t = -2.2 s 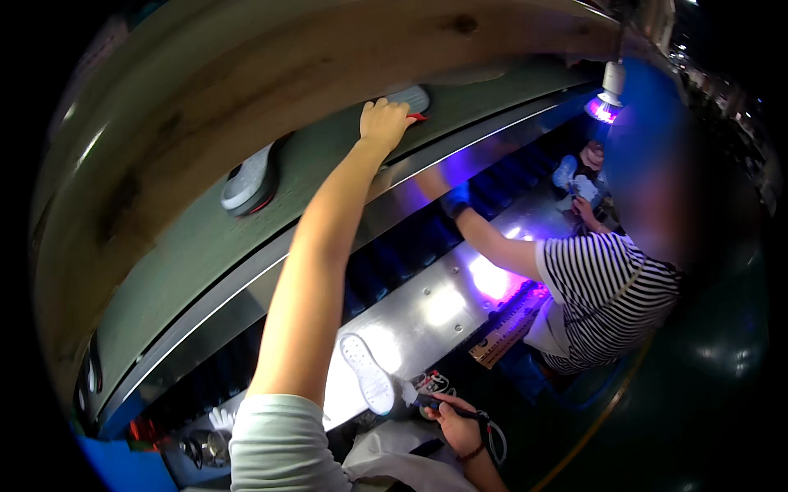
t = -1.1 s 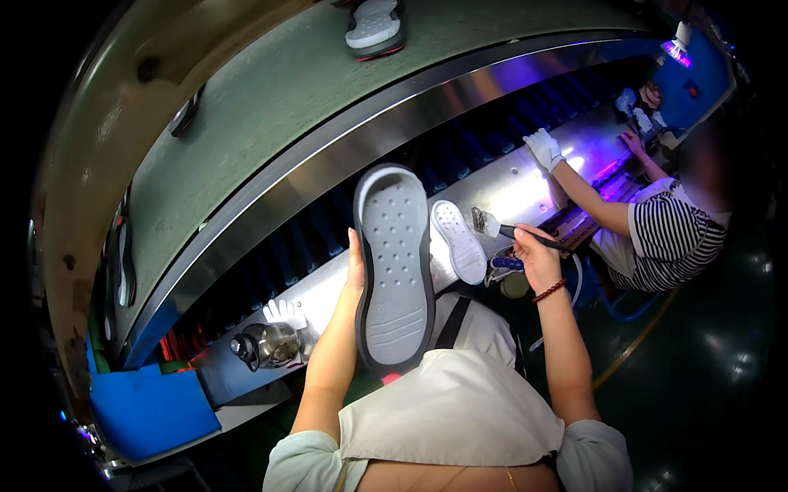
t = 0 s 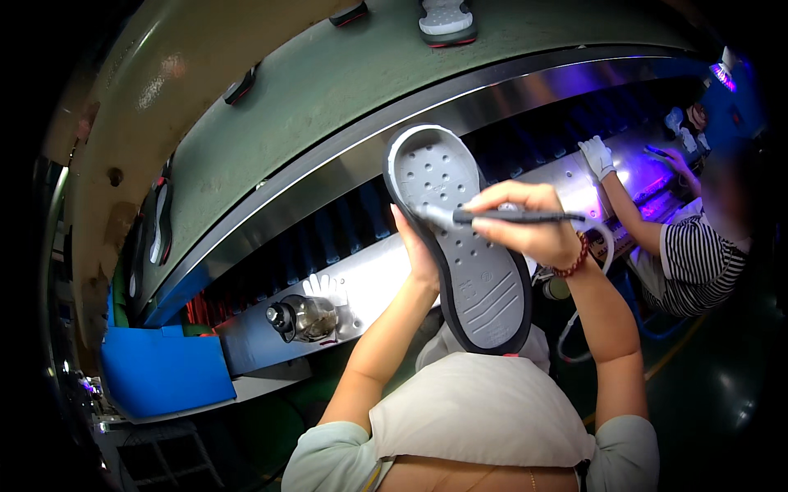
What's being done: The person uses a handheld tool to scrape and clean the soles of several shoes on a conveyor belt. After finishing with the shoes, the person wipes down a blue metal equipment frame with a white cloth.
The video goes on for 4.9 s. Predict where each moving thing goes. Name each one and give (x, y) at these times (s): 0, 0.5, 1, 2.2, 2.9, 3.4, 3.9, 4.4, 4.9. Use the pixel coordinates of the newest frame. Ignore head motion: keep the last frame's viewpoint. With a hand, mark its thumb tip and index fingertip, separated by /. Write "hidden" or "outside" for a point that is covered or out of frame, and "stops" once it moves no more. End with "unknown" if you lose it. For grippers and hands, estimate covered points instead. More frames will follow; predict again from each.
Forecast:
grey and black shoe sole with red toe tab: (459, 240) (417, 214) (396, 198) (438, 155) (482, 164) (501, 239) (484, 248) (505, 248) (487, 239)
black-handled brush with hose: (499, 216) (523, 241) (532, 275) (504, 272) (513, 263) (550, 274) (572, 276) (554, 226) (546, 299)
left hand: (386, 212)/(441, 188) (335, 209)/(396, 148) (305, 201)/(361, 134) (378, 213)/(413, 183) (401, 177)/(443, 173) (454, 212)/(478, 220) (411, 224)/(444, 232) (449, 214)/(511, 218) (435, 214)/(493, 211)
right hand: (488, 227)/(482, 211) (505, 264)/(497, 249) (525, 282)/(516, 266) (502, 280)/(496, 264) (512, 289)/(501, 275) (539, 286)/(526, 281) (563, 290)/(551, 282) (552, 227)/(549, 215) (533, 303)/(529, 291)

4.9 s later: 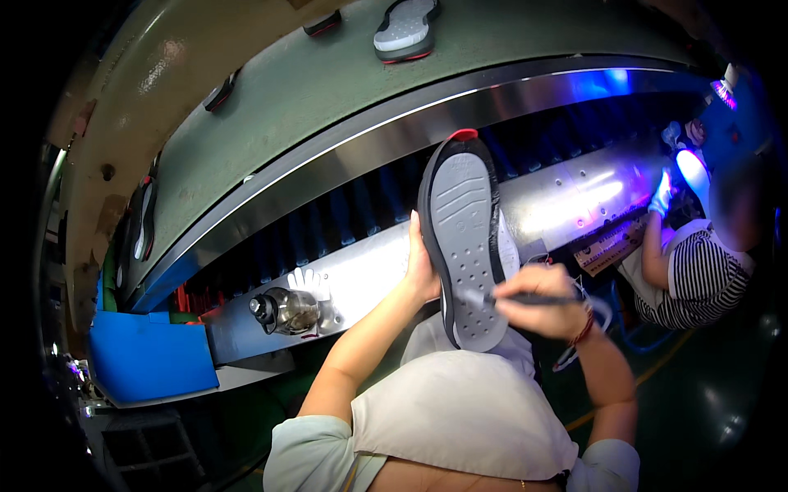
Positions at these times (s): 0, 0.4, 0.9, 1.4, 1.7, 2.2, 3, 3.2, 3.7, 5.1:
grey and black shoe sole with red toe tab: (464, 240) (476, 240) (447, 202) (415, 183) (409, 180) (444, 163) (483, 238) (475, 244) (469, 240) (488, 229)
black-handled brush with hose: (520, 298) (518, 252) (520, 281) (531, 290) (537, 291) (506, 284) (514, 303) (520, 317) (523, 284) (521, 260)
left hand: (412, 213)/(471, 212) (411, 208)/(486, 209) (373, 191)/(437, 167) (335, 178)/(408, 128) (331, 176)/(401, 127) (383, 222)/(431, 196) (434, 226)/(472, 221) (430, 224)/(464, 220) (406, 223)/(437, 223) (425, 227)/(457, 226)
right hand: (506, 302)/(502, 289) (503, 255)/(498, 241) (506, 284)/(499, 265) (516, 294)/(514, 280) (526, 294)/(521, 282) (505, 292)/(498, 275) (522, 316)/(511, 307) (518, 318)/(511, 313) (532, 292)/(524, 285) (514, 266)/(507, 257)

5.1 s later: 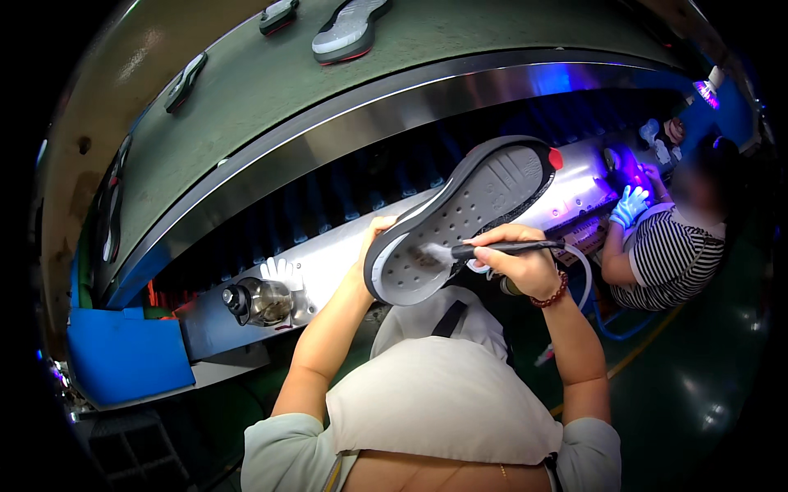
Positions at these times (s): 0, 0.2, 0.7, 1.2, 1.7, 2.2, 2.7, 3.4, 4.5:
grey and black shoe sole with red toe tab: (458, 219) (443, 222) (437, 226) (441, 196) (503, 13) (503, 13) (503, 13) (503, 13) hidden
black-handled brush with hose: (490, 250) (511, 218) (460, 247) (581, 236) (554, 227) (474, 218) (483, 227) (483, 227) hidden
crumpled white cloth: (395, 258) (395, 258) (395, 258) (395, 258) (395, 258) (395, 258) (409, 258) (432, 277) (406, 354)
left hand: (393, 216)/(427, 216) (392, 222)/(423, 223) (402, 221)/(433, 226) (382, 192)/(419, 190) (475, 111)/(501, 122) (356, 275)/(354, 268) (404, 271)/(409, 258) (423, 277)/(427, 270) (406, 354)/(410, 348)
right hand: (484, 257)/(477, 247) (508, 219)/(507, 209) (452, 253)/(460, 233) (608, 253)/(588, 239) (577, 242)/(558, 231) (490, 232)/(475, 228) (485, 308)/(477, 305) (491, 374)/(497, 373) (450, 478)/(463, 483)

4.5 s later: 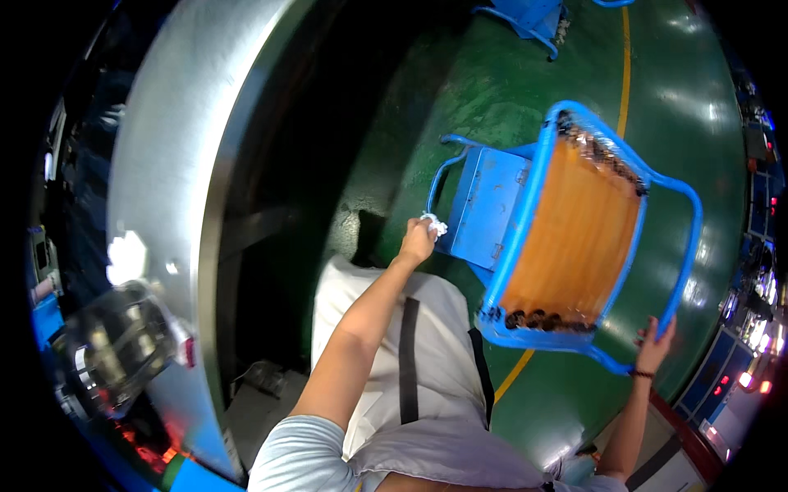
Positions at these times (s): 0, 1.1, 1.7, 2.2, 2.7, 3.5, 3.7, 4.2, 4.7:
crumpled white cloth: (433, 225) (467, 236) (480, 215) (500, 176) (510, 163) (496, 157) (488, 183) (471, 200) (464, 237)
left hand: (434, 231)/(430, 219) (462, 232)/(464, 231) (477, 226)/(484, 225) (503, 193)/(508, 188) (504, 166)/(509, 162) (491, 161)/(493, 158) (481, 193)/(483, 188) (465, 206)/(467, 204) (458, 250)/(464, 247)
right hand: (658, 321)/(672, 311) (676, 338)/(690, 329) (676, 337)/(689, 328) (677, 338)/(692, 329) (677, 339)/(691, 331) (675, 336)/(689, 326) (675, 334)/(690, 325) (668, 318)/(683, 305) (677, 331)/(692, 320)

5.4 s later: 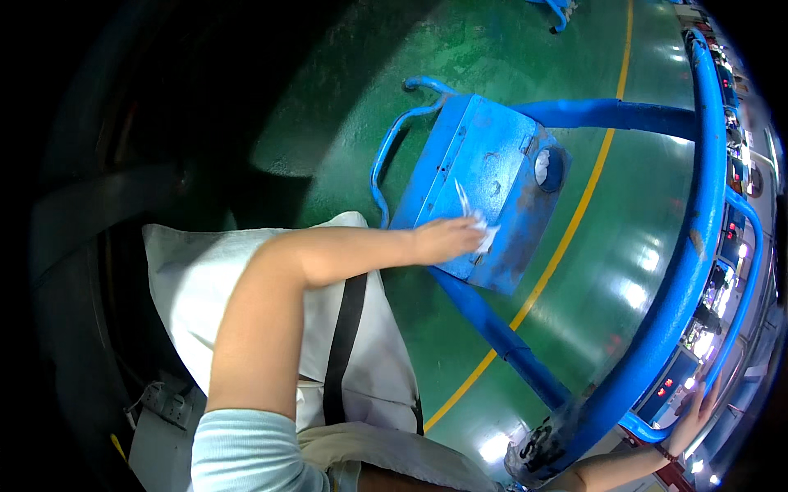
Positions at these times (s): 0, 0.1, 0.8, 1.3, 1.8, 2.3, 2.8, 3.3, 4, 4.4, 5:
crumpled white cloth: (480, 231) (461, 260) (432, 239) (462, 153) (459, 161) (480, 95) (489, 106) (491, 189) (473, 240) (422, 255) (473, 121)
left hand: (463, 244)/(473, 242) (441, 269)/(449, 269) (414, 247)/(421, 246) (446, 176)/(450, 171) (450, 154)/(455, 153) (485, 111)/(486, 109) (485, 114)/(485, 112) (479, 197)/(493, 192) (453, 252)/(466, 254) (404, 266)/(414, 267) (469, 118)/(480, 119)

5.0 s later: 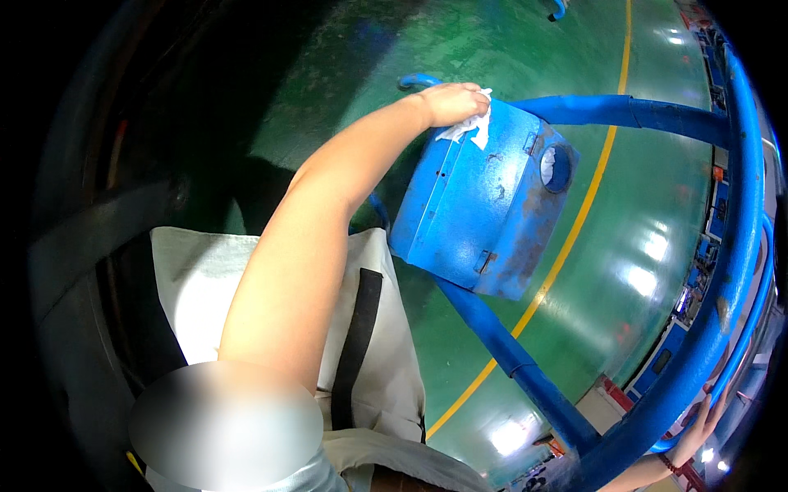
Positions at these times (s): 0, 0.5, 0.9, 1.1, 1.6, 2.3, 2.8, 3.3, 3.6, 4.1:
crumpled white cloth: (473, 118) (456, 174) (464, 178) (485, 146) (483, 178) (477, 131) (442, 142) (454, 135) (452, 140) (406, 117)
left hand: (468, 116)/(480, 116) (440, 188)/(449, 184) (455, 184)/(464, 178) (477, 154)/(484, 148) (475, 185)/(486, 182) (477, 157)/(487, 145) (486, 149)/(485, 145) (496, 153)/(492, 143) (489, 85)/(487, 78) (356, 101)/(352, 80)

